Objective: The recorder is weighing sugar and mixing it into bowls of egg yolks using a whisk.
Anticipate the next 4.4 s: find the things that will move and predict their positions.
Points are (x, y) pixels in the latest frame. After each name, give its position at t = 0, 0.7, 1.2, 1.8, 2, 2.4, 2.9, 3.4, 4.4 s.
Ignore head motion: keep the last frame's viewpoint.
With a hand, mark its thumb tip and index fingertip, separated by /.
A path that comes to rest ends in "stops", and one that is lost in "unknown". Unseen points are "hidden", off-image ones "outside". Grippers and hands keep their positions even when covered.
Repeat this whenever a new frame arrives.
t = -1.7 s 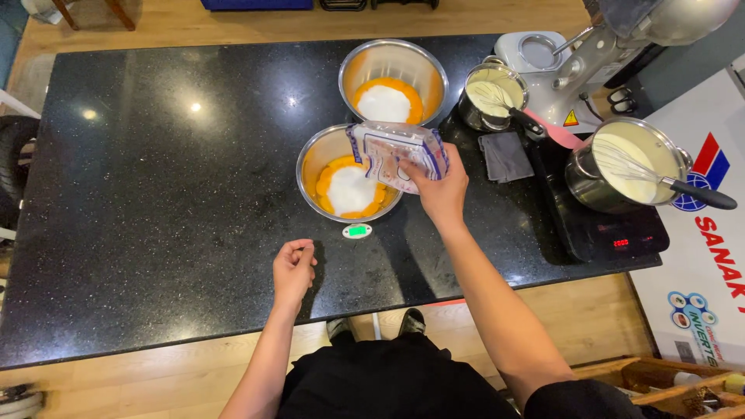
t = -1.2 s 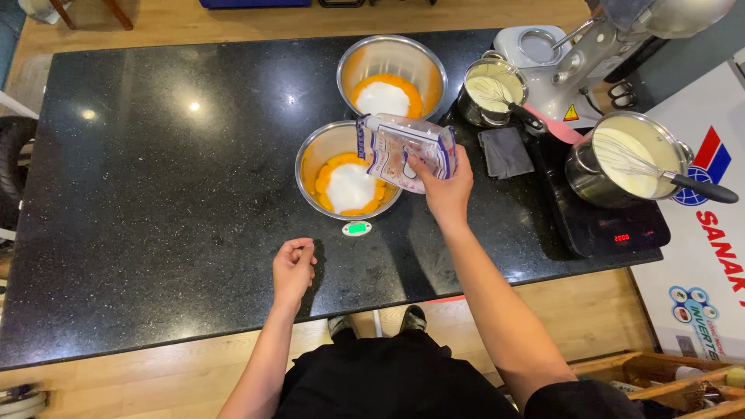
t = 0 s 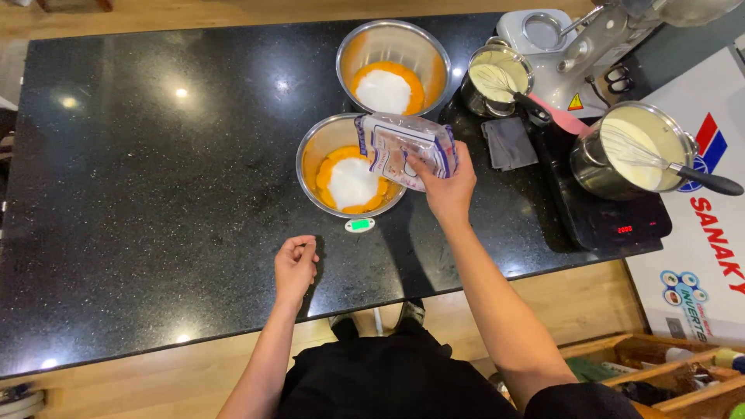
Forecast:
clear plastic sugar bag: (404, 149) (436, 169) (465, 195) (425, 353) (403, 325) hidden hidden hidden hidden
smaller steel bowl of yolks and sugar: (348, 166) (348, 166) (348, 166) (348, 166) (348, 166) (348, 166) (348, 166) (348, 166) (321, 205)
left hand: (311, 244)/(313, 242) (331, 244)/(334, 242) (360, 281)/(362, 278) (416, 348)/(402, 354) (399, 327)/(393, 334) (368, 262)/(353, 268) (450, 337)/(450, 325) (433, 207)/(439, 211) (345, 241)/(355, 240)
right hand: (404, 157)/(432, 145) (451, 175)/(441, 186) (491, 214)/(465, 214) (455, 361)/(416, 357) (427, 349)/(400, 354) (427, 342)/(410, 341) (495, 336)/(478, 326) (579, 267)/(565, 260) (621, 205)/(625, 202)

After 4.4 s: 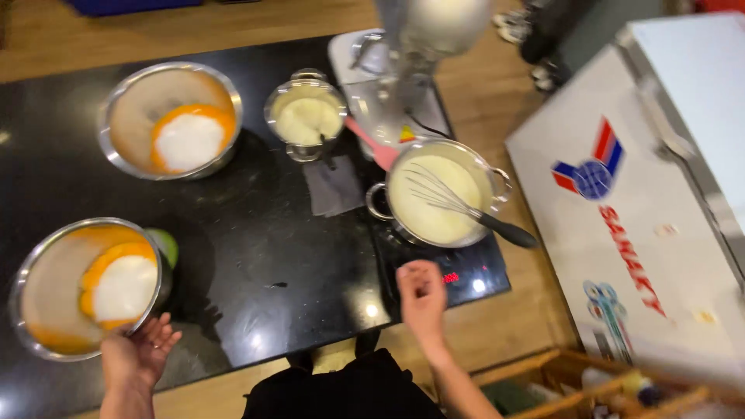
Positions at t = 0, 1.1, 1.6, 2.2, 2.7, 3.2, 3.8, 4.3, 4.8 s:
smaller steel bowl of yolks and sugar: (90, 289) outside outside stops
white paper towel: hidden hidden hidden hidden outside outside outside (434, 276) (239, 294)
left hand: (132, 323)/(150, 318) (30, 351)/(86, 343) (73, 306)/(96, 308) (549, 308)/(563, 288) outside outside outside (408, 278)/(394, 246) (162, 353)/(169, 349)
right hand: (403, 274)/(407, 269) (254, 199)/(264, 183) (306, 216)/(317, 193) (717, 275)/(721, 263) outside outside outside (452, 314)/(469, 314) (270, 319)/(265, 298)

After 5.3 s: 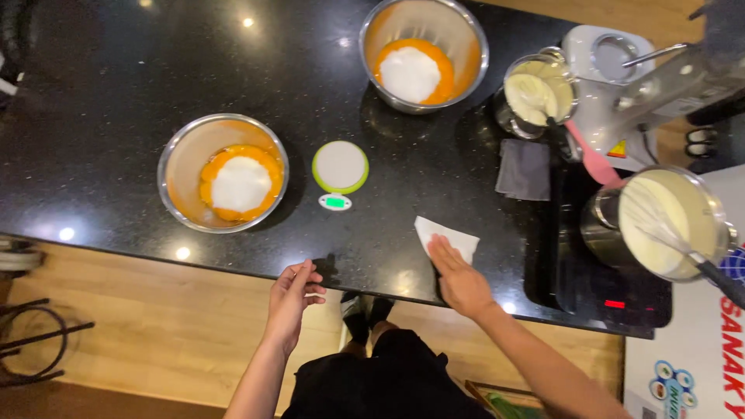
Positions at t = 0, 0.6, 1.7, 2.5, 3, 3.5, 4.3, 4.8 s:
white paper towel: (447, 241) (454, 257) (393, 274) (381, 265) (387, 267) (387, 249) (426, 221) (488, 265)
left hand: (305, 265)/(314, 270) (262, 258)/(283, 260) (379, 249)/(382, 242) (346, 260)/(348, 253) (366, 261)/(363, 252) (334, 244)/(340, 237) (343, 254)/(343, 251) (347, 248)/(351, 245)
right hand: (446, 278)/(431, 243) (469, 276)/(458, 264) (413, 256)/(393, 268) (394, 269)/(397, 256) (406, 268)/(403, 257) (425, 269)/(407, 262) (430, 246)/(418, 218) (500, 265)/(499, 262)

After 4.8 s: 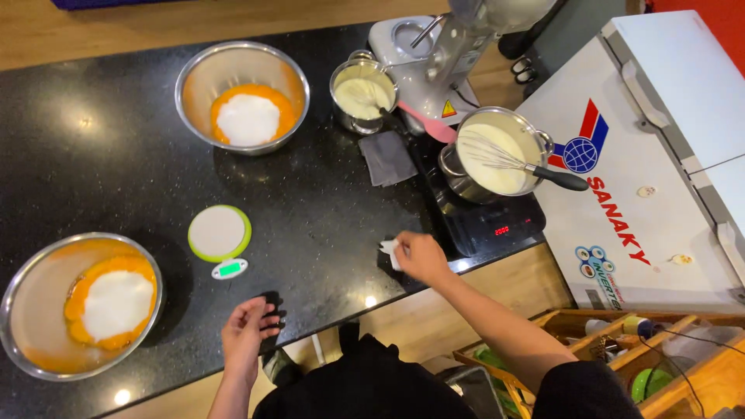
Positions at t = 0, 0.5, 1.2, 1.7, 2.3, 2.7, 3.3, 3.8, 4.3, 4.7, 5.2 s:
larger steel bowl of yolks and sugar: (242, 98) (242, 98) (242, 98) (242, 98) (242, 98) (242, 98) (242, 98) (242, 98) (242, 98) (246, 107) (271, 197)
green digital kitchen scale: (220, 237) (220, 237) (220, 237) (220, 237) (220, 237) (220, 237) (222, 234) (331, 181) (343, 160) stops
white paper towel: (391, 253) (377, 221) (330, 262) (347, 285) (354, 278) (399, 215) (423, 200) stops
left hand: (259, 307)/(263, 301) (252, 305)/(257, 299) (316, 267)/(313, 262) (326, 283)/(339, 270) (347, 269)/(357, 262) (302, 263)/(300, 255) (247, 263)/(197, 244) (347, 202)/(307, 187) (283, 155)/(270, 162) (242, 153)/(226, 155) (243, 248)/(234, 247)
right hand: (400, 248)/(399, 246) (389, 212)/(382, 213) (345, 263)/(343, 257) (401, 286)/(394, 284) (368, 276)/(361, 266) (379, 240)/(399, 222) (305, 278)/(305, 259) (395, 273)/(397, 262) (451, 252)/(446, 248) (411, 258)/(406, 254) (375, 261)/(372, 251)

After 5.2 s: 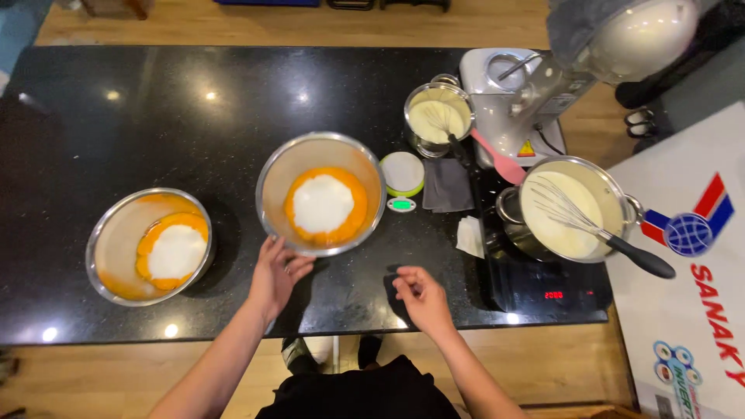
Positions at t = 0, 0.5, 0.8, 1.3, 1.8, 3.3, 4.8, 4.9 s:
smaller steel bowl of yolks and sugar: (149, 247) (149, 247) (149, 247) (149, 247) (149, 247) (243, 244) (200, 242) (200, 242)
larger steel bowl of yolks and sugar: (320, 194) (325, 241) (337, 239) (355, 245) (366, 246) (361, 249) stops
large whisk with black handle: (598, 232) (598, 232) (613, 228) (602, 261) (595, 261) (387, 246) (374, 242) (381, 261)
small whisk with black handle: (448, 133) (448, 133) (448, 133) (448, 133) (448, 133) (422, 143) (201, 269) (201, 269)
left hand: (282, 235)/(277, 231) (273, 280)/(282, 271) (280, 268)/(289, 262) (301, 273)/(306, 266) (310, 273)/(314, 265) (195, 288)/(194, 276) (293, 250)/(302, 258) (289, 250)/(298, 258)
right hand: (401, 284)/(401, 273) (657, 259)/(637, 270) (680, 245)/(664, 252) (676, 294)/(651, 293) (671, 301)/(644, 299) (431, 173)/(430, 176) (407, 218)/(405, 246) (409, 234)/(414, 258)

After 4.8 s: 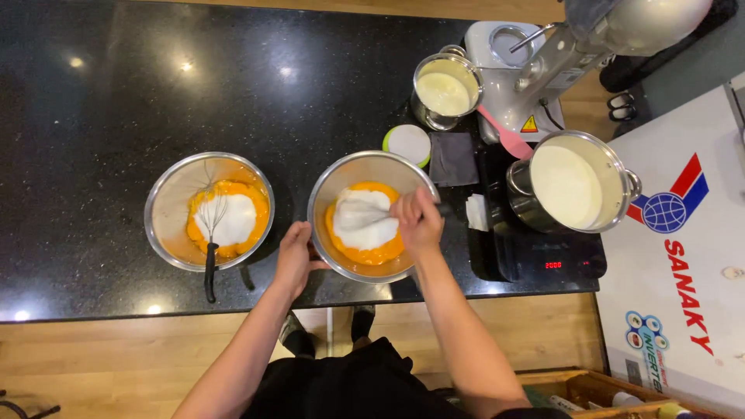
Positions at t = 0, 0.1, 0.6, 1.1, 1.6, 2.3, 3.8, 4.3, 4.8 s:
larger steel bowl of yolks and sugar: (374, 216) (371, 217) (367, 213) (367, 211) (366, 211) (373, 207) (384, 225) (394, 227) (395, 225)
large whisk with black handle: (390, 213) (396, 232) (388, 210) (388, 202) (389, 210) (407, 180) (426, 185) (413, 205) (422, 246)
left hand: (305, 222)/(315, 229) (301, 222)/(310, 229) (298, 219)/(306, 228) (298, 219)/(304, 228) (295, 215)/(302, 224) (305, 213)/(313, 220) (313, 229)/(320, 234) (319, 240)/(329, 240) (317, 235)/(328, 235)
right hand: (425, 188)/(422, 216) (427, 204)/(432, 227) (426, 183)/(423, 215) (421, 178)/(418, 211) (406, 183)/(416, 206) (422, 155)/(430, 180) (437, 169)/(446, 191) (441, 181)/(445, 188) (457, 262)/(481, 230)

